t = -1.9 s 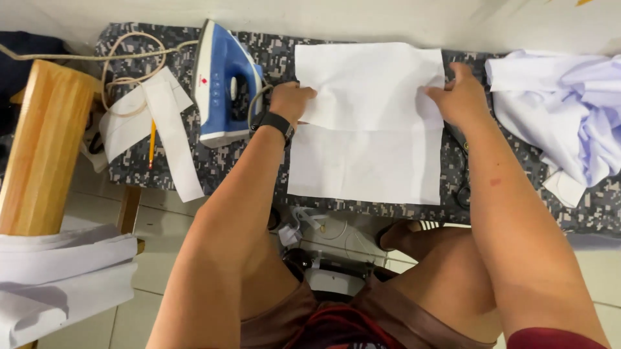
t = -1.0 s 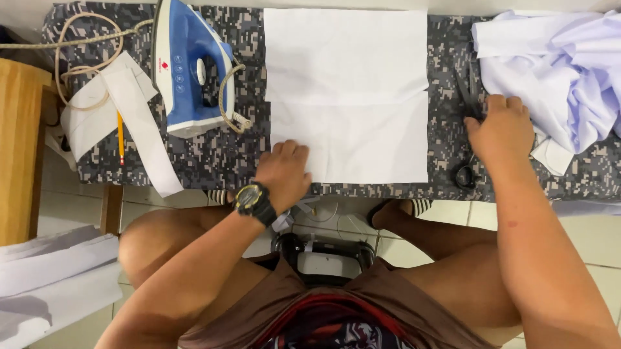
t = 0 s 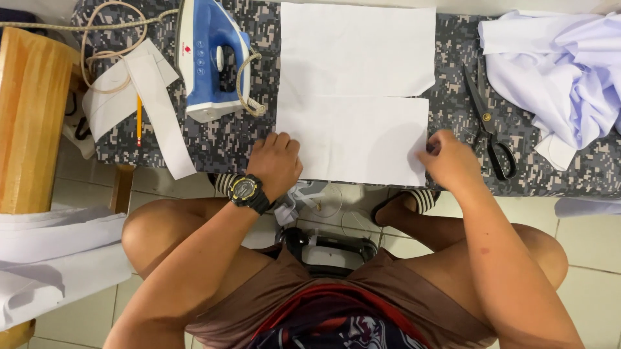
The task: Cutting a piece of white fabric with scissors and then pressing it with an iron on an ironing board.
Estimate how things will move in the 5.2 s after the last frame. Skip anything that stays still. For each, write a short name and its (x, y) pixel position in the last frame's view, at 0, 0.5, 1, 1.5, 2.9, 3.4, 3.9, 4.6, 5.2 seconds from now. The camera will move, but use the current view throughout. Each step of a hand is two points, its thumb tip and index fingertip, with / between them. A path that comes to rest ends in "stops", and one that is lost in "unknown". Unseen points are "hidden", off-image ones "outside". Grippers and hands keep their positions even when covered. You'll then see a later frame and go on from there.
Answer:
white interfacing strip: (160, 114) (160, 114) (160, 114) (160, 114) (175, 110) (278, 160) (360, 79) (359, 77) (349, 123)
white interfacing strip: hidden hidden hidden hidden hidden (288, 161) (360, 90) (349, 85) (349, 85)
left hand: (292, 153)/(291, 153) (303, 103)/(304, 99) (303, 96)/(303, 100) (302, 101)/(303, 103) (199, 135)/(187, 138) (286, 171)/(276, 162) (312, 80)/(312, 91) (299, 71)/(298, 94) (298, 126)/(294, 139)
right hand: (418, 156)/(430, 147) (430, 84)/(431, 83) (427, 90)/(435, 85) (426, 95)/(434, 89) (306, 154)/(309, 142) (301, 190)/(306, 191) (414, 76)/(414, 74) (413, 68)/(417, 70) (397, 121)/(401, 112)

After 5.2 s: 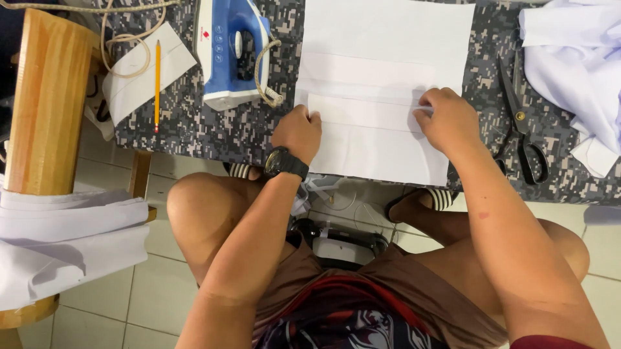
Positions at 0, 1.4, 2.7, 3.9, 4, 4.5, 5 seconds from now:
blue and white iron: (233, 48) (233, 48) (233, 48) (233, 48) (228, 42) (241, 115) (479, 166)
left hand: (315, 116)/(309, 128) (389, 166)/(378, 124) (391, 168)/(381, 123) (71, 25)/(99, 27) (61, 25)/(91, 29) outside/(41, 60) (317, 117)/(313, 137)
right hand: (419, 113)/(424, 104) (394, 103)/(409, 85) (407, 106)/(418, 77) (251, 31)/(264, 41) (239, 31)/(253, 39) (231, 131)/(219, 47) (454, 177)/(506, 99)

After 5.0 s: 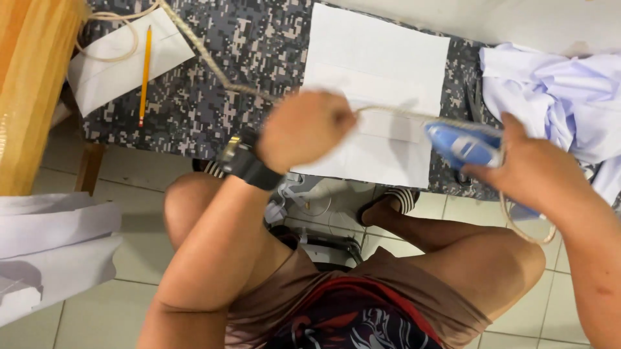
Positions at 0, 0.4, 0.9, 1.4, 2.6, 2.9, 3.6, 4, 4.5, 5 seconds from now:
blue and white iron: (485, 163) (471, 132) (442, 126) (425, 124) (439, 134) (465, 130) (429, 121) (429, 116) stops
left hand: (360, 113)/(347, 134) (373, 113)/(376, 91) (376, 113)/(376, 87) stops
right hand: (466, 172)/(502, 111) (490, 117)/(502, 100) (455, 111)/(465, 85) (438, 102)/(443, 81) (456, 115)/(451, 96) (488, 112)/(489, 90) (443, 98)/(442, 80) (448, 93)/(447, 77) stops

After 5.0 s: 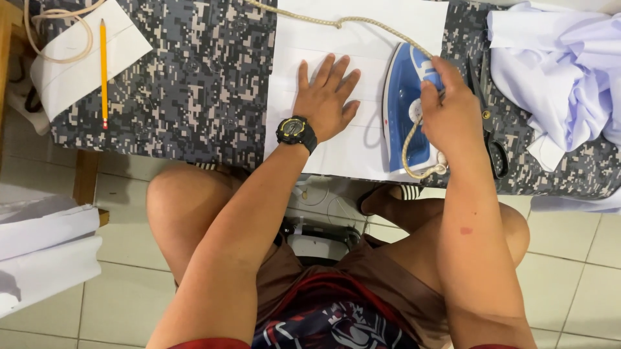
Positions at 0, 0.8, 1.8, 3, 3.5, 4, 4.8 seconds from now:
blue and white iron: (413, 109) (398, 106) (399, 112) (388, 109) (412, 94) (395, 75) (361, 69)
left hand: (356, 101)/(356, 72) (357, 102)/(356, 73) (342, 96)/(337, 63) (328, 107)/(319, 60) (328, 106)/(318, 58) (328, 105)/(309, 53) (305, 95)/(270, 52)
right hand: (430, 84)/(432, 61) (409, 80)/(412, 55) (402, 91)/(413, 61) (391, 90)/(398, 58) (416, 86)/(403, 53) (371, 68)/(393, 44) (335, 65)/(357, 42)

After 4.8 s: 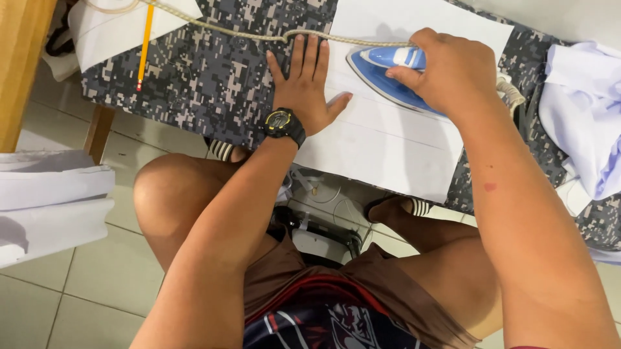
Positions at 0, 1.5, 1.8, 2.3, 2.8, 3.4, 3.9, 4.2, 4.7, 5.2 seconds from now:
blue and white iron: (417, 80) (377, 60) (376, 60) (375, 59) (375, 58) (379, 59) (399, 65) (420, 75) (432, 80) (432, 75)
left hand: (350, 94)/(325, 43) (316, 70)/(296, 32) (316, 69)/(297, 33) (316, 69)/(297, 33) (317, 70)/(298, 32) (318, 69)/(298, 33) (318, 70)/(298, 33) (318, 71)/(298, 34) (358, 101)/(350, 64) (367, 107)/(360, 63)
right hand: (391, 70)/(419, 50) (341, 52)/(374, 29) (342, 53)/(375, 29) (340, 51)/(377, 29) (339, 50)/(375, 28) (343, 50)/(380, 32) (366, 56)/(400, 31) (388, 64)/(421, 40) (402, 67)/(438, 45) (401, 61)/(439, 40)

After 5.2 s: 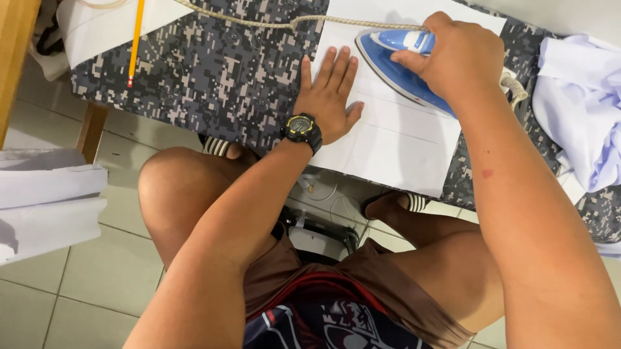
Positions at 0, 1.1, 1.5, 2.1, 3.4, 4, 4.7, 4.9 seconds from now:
blue and white iron: (427, 68) (427, 72) (392, 61) (367, 52) (408, 68) (454, 80) stops
left hand: (362, 102)/(355, 57) (361, 103)/(347, 73) (354, 108)/(350, 103) (353, 109)/(349, 101) (355, 109)/(351, 98) (361, 107)/(356, 67) stops
right hand: (395, 54)/(433, 33) (396, 61)/(430, 36) (360, 53)/(390, 22) (332, 43)/(363, 17) (378, 57)/(409, 31) (428, 68)/(461, 47) stops

